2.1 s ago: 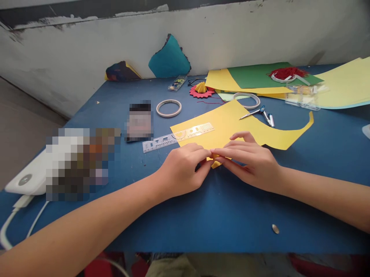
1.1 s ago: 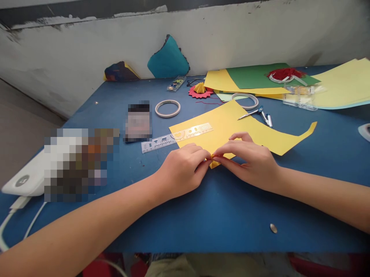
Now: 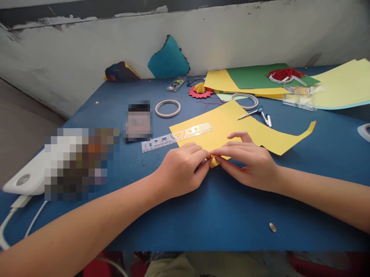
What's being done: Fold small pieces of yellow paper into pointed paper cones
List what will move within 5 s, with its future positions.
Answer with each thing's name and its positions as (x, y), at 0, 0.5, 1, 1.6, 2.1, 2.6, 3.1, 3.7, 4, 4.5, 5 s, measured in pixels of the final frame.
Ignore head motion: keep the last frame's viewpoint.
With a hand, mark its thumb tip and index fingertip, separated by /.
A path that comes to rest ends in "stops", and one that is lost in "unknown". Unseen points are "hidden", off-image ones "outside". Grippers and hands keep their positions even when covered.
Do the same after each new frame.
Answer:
small folded yellow paper cone: (213, 162) (213, 161) (215, 161) (214, 161) (214, 160) (213, 162) (214, 161) (216, 157) (239, 115) (249, 99) (249, 99)
left hand: (209, 160)/(208, 163) (208, 161)/(208, 164) (211, 162)/(211, 165) (212, 164)/(210, 164) (211, 163)/(209, 164) (208, 164)/(209, 165) (209, 161)/(213, 158) (211, 160)/(214, 153) (203, 154)/(204, 154) (192, 142)/(196, 142) (189, 140)/(193, 140)
right hand: (219, 159)/(215, 158) (219, 160)/(215, 158) (221, 159)/(215, 158) (221, 159)/(218, 160) (220, 158)/(218, 158) (220, 161)/(217, 161) (220, 158)/(218, 158) (219, 155)/(219, 155) (243, 115)/(238, 112) (263, 94)/(259, 93) (252, 112)/(241, 105)

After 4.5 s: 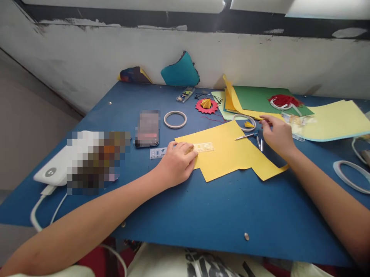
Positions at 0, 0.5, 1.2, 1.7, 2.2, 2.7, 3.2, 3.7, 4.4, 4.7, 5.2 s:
clear plastic ruler: (182, 150) (182, 150) (193, 156) (195, 158) (205, 149) (215, 149) (207, 155) (208, 158) (209, 170) (212, 178) (207, 146)
left hand: (195, 157)/(198, 156) (192, 155)/(195, 154) (190, 171)/(192, 158) (192, 166)/(192, 166) (192, 164)/(192, 166) (189, 160)/(183, 160) (189, 157)/(199, 149) (190, 156)/(194, 150) (194, 172)/(189, 165) (199, 181)/(187, 177) (205, 157)/(207, 170)
right hand: (261, 121)/(258, 118) (249, 135)/(241, 127) (219, 163)/(210, 155) (221, 161)/(216, 158) (226, 156)/(231, 155) (233, 160)/(233, 157) (223, 167)/(218, 160) (222, 174)/(219, 161) (225, 175)/(222, 166) (224, 181)/(227, 175) (226, 158)/(218, 151)

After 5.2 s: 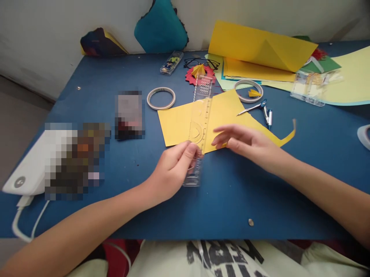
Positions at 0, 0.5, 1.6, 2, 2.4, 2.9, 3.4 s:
clear plastic ruler: (198, 129) (206, 136) (212, 144) (240, 126) (226, 125) (244, 139) (212, 172)
notched yellow paper sheet: (215, 121) (215, 121) (213, 126) (213, 128) (213, 123) (217, 139) (211, 138)
left hand: (196, 145)/(201, 160) (168, 124)/(166, 141) (167, 140)/(178, 144) (166, 137)/(179, 148) (169, 139)/(180, 154) (167, 141)/(178, 152) (165, 147)/(179, 146)
right hand: (223, 142)/(214, 133) (228, 133)/(223, 136) (250, 157)/(245, 163) (268, 143)/(266, 148) (273, 106)/(253, 109) (258, 134)/(252, 134) (233, 171)/(222, 157)

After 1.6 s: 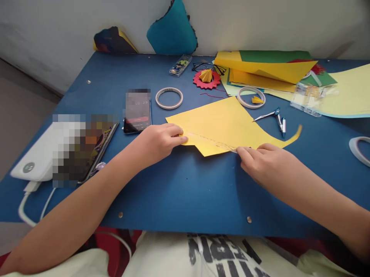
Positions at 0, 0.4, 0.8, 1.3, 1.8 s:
clear plastic ruler: (217, 144) (244, 129) (231, 127) (246, 141) (215, 171)
notched yellow paper sheet: (220, 127) (221, 128) (221, 123) (224, 139) (218, 137)
left hand: (175, 137)/(184, 142) (174, 134)/(185, 146) (177, 136)/(186, 151) (175, 138)/(184, 150) (172, 143)/(184, 144)
right hand: (252, 158)/(246, 164) (269, 146)/(267, 150) (276, 112)/(257, 114) (260, 137)/(254, 137) (234, 171)/(225, 157)

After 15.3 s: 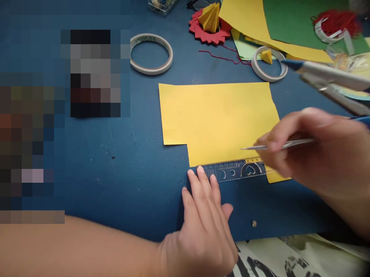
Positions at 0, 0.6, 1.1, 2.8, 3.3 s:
clear plastic ruler: (243, 170) (233, 169) (234, 169) (258, 184) (258, 184)
notched yellow paper sheet: (223, 123) (223, 123) (223, 123) hidden (233, 124)
blue and silver drawing compass: (341, 104) (264, 133) (263, 132) hidden (279, 94)
left hand: (224, 201)/(216, 180) (225, 201)/(212, 174) (225, 202)/(213, 174) (202, 206)/(213, 187) (198, 199)/(203, 179)
right hand: (280, 117)/(261, 154) (225, 148)/(237, 167) (226, 143)/(238, 167) unknown

